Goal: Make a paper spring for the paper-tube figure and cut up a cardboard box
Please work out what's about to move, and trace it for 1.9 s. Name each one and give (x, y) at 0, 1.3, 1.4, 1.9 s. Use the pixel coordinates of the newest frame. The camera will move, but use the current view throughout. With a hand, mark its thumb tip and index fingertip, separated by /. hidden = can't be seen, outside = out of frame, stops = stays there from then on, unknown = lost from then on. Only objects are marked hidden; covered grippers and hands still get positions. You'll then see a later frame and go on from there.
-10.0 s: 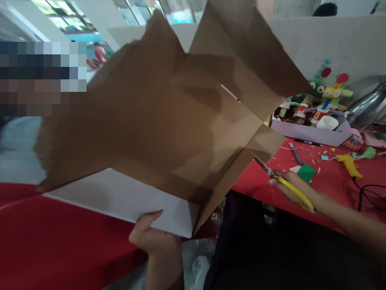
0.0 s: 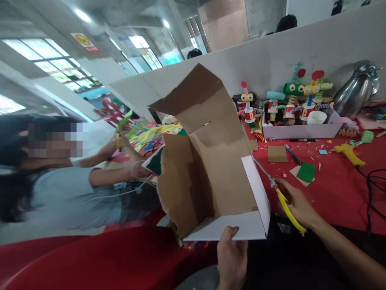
brown and white cardboard box: (214, 165) (220, 164) (220, 166) (226, 159)
scissors with yellow and red handles: (282, 198) (280, 188) (281, 188) hidden
left hand: (235, 226)/(232, 226) (244, 230)/(235, 226) (243, 230)/(234, 226) (247, 231)/(240, 231)
right hand: (277, 199)/(270, 180) (267, 185)/(266, 188) (267, 184)/(266, 188) unknown

